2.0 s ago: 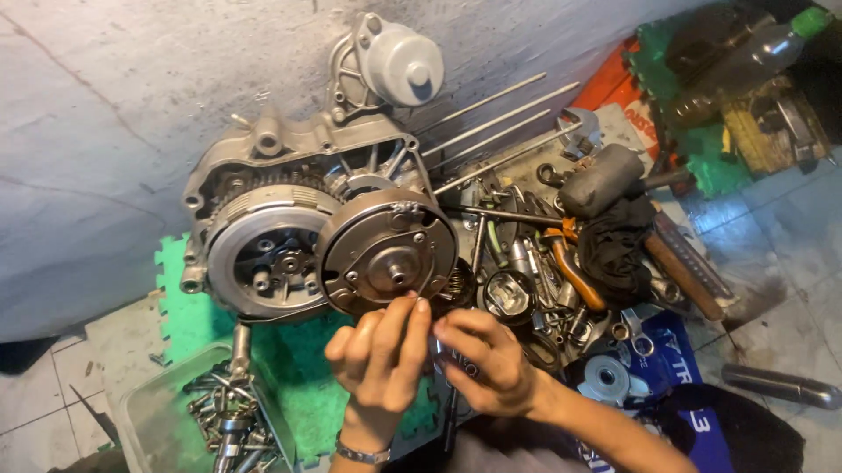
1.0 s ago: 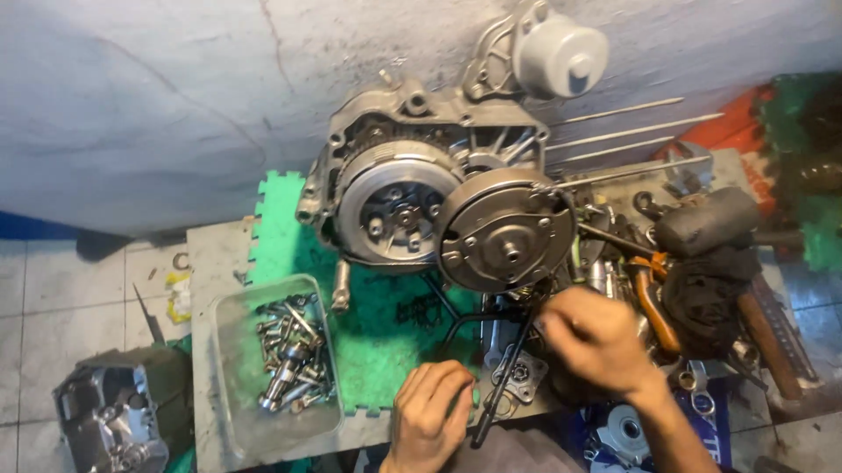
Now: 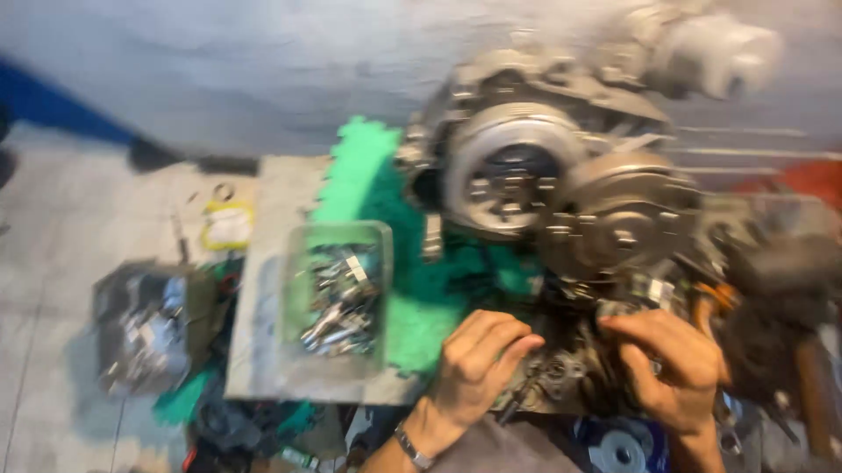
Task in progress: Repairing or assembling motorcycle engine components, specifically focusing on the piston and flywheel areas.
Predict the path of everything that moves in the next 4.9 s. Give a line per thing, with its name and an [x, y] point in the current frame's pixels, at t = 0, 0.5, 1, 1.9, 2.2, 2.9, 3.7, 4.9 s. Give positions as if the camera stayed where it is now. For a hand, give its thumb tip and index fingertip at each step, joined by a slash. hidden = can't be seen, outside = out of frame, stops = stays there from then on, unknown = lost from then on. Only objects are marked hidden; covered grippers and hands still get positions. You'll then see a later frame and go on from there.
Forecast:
black cloth rag: [760, 348] [760, 348] [760, 348] [811, 356] [832, 338] [823, 343] hidden outside
round centrifugal clutch drum: [618, 221] [618, 221] [618, 221] [618, 221] [618, 221] [618, 221] [618, 221] [659, 221]
left hand: [536, 343]/[526, 335] [623, 337]/[616, 326] [563, 332]/[559, 320] [560, 362]/[563, 353] [492, 334]/[504, 325] [493, 335]/[503, 302] [525, 333]/[515, 319] [688, 226]/[660, 176]
right hand: [627, 342]/[615, 323] [699, 303]/[695, 278] outside [836, 357]/outside [839, 330]/outside [783, 312]/[802, 316] [591, 173]/[583, 146] [688, 101]/[657, 102]

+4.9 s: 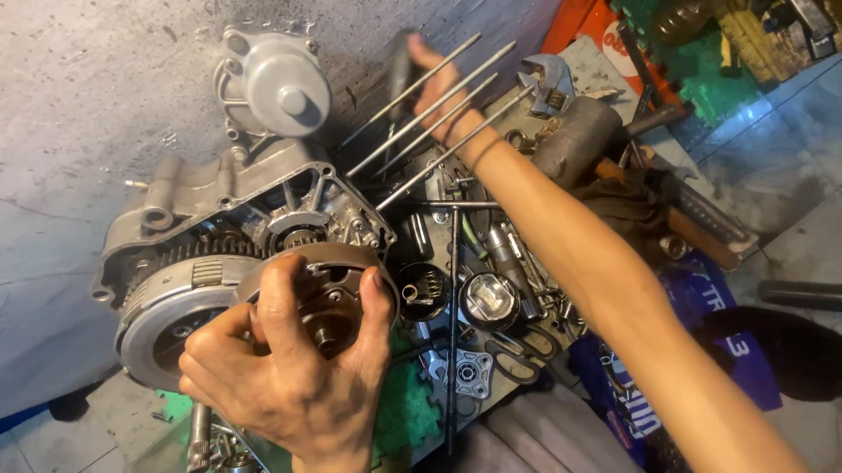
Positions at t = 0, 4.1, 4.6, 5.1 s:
long black-handled screwdriver: [397, 99] outside outside outside
round centrifugal clutch drum: [320, 305] [307, 353] stops
left hand: [373, 266]/[289, 262] [384, 350]/[377, 340] outside outside

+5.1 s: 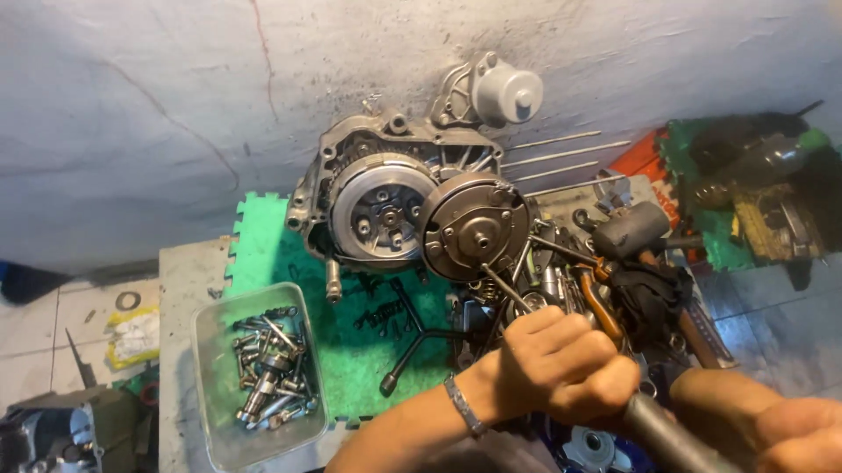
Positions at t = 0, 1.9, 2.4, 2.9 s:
long black-handled screwdriver: [599, 374] [562, 367] [611, 391] outside
left hand: [631, 374]/[622, 362] [603, 393]/[618, 390] [692, 434]/[731, 445] unknown

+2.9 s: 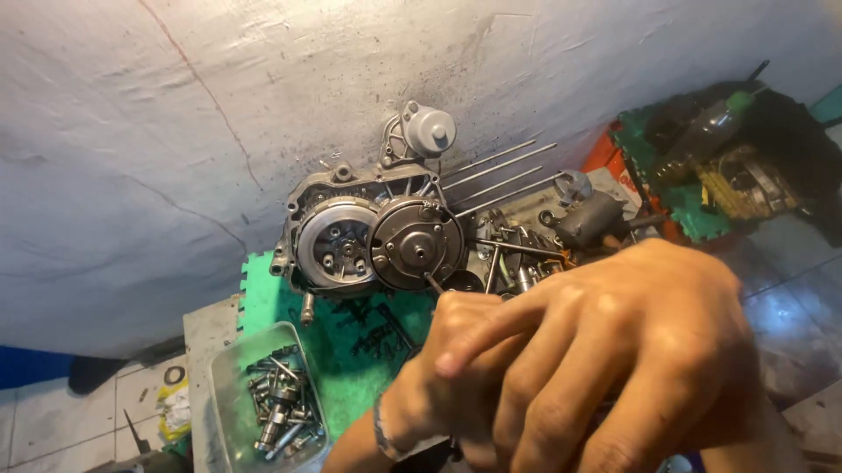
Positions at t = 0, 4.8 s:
long black-handled screwdriver: [480, 335] [655, 274]
round centrifugal clutch drum: [417, 244] [439, 242]
right hand: [772, 432]/outside [732, 347]/[752, 324]

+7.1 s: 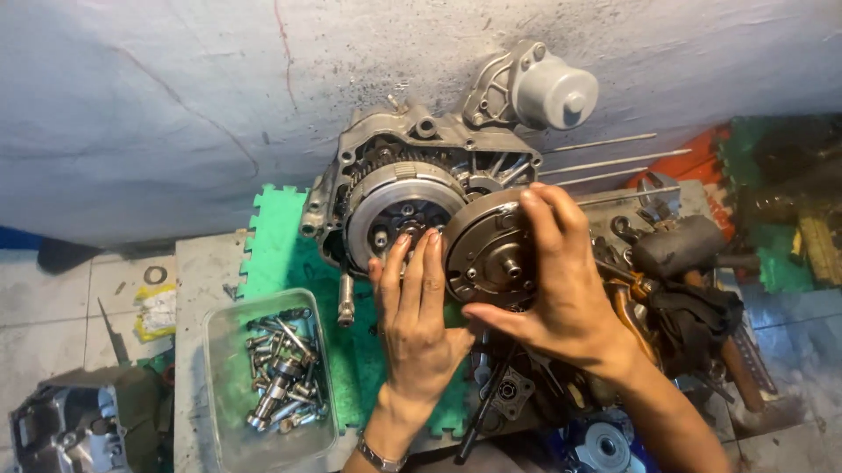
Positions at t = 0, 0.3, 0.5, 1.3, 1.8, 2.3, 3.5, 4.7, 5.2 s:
black Y-shaped socket wrench: hidden hidden hidden [440, 352] [440, 352] [459, 353] [463, 355] [423, 349] [423, 349]
metal coil clutch springs: hidden hidden hidden hidden hidden [398, 330] hidden [389, 446] [384, 437]
left hand: [476, 312]/[432, 239] [479, 315]/[430, 255] [476, 352]/[447, 317] [412, 387]/[403, 372] [403, 349]/[396, 333] [397, 346]/[394, 333] [385, 388]/[389, 407] [407, 423]/[402, 438] [402, 413]/[397, 428]
right hand: [470, 317]/[525, 199] [466, 313]/[513, 208] [475, 317]/[505, 209] [521, 355]/[537, 338] [479, 394]/[462, 343] [488, 397]/[477, 353] [442, 372]/[411, 342] [432, 354]/[404, 341] [406, 379]/[394, 329]

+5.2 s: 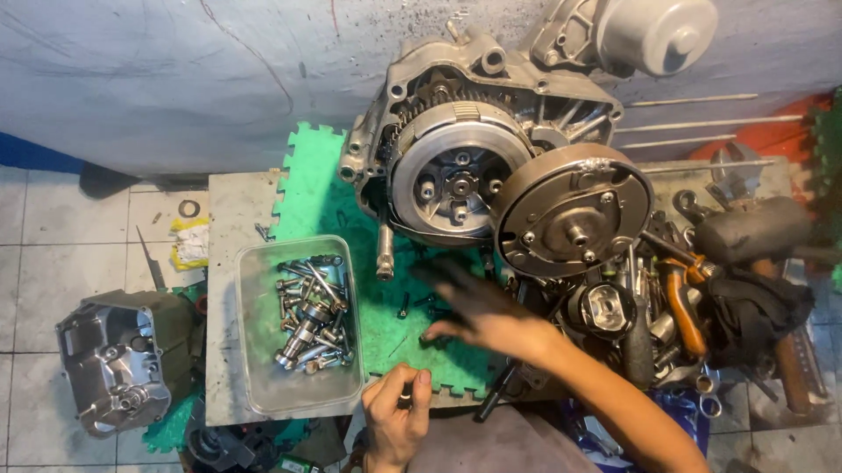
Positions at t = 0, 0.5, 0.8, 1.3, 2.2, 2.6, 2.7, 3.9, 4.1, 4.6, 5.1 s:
black Y-shaped socket wrench: [474, 319] [474, 319] [474, 319] [516, 313] [494, 310] stops
metal coil clutch springs: [407, 393] [418, 367] [421, 360] [427, 350] [485, 343] [472, 338] [471, 337] [451, 365] [461, 367] [439, 378] [453, 310]
left hand: [427, 371]/[421, 385] [410, 350]/[425, 340] [422, 342]/[418, 330] [447, 331]/[442, 325] [475, 320]/[491, 301] [478, 318]/[488, 315] [467, 318]/[485, 310] [441, 357]/[421, 312] [452, 347]/[439, 304] [450, 395]/[436, 342] [461, 312]/[460, 296]
right hand: [433, 338]/[425, 286] [437, 331]/[403, 312] [463, 318]/[435, 291] [485, 301]/[471, 291] [585, 269]/[571, 249] [586, 264]/[571, 236] [600, 262]/[593, 240] [457, 382]/[445, 343] [468, 387]/[456, 348] [462, 402]/[462, 377] [537, 378]/[559, 346]

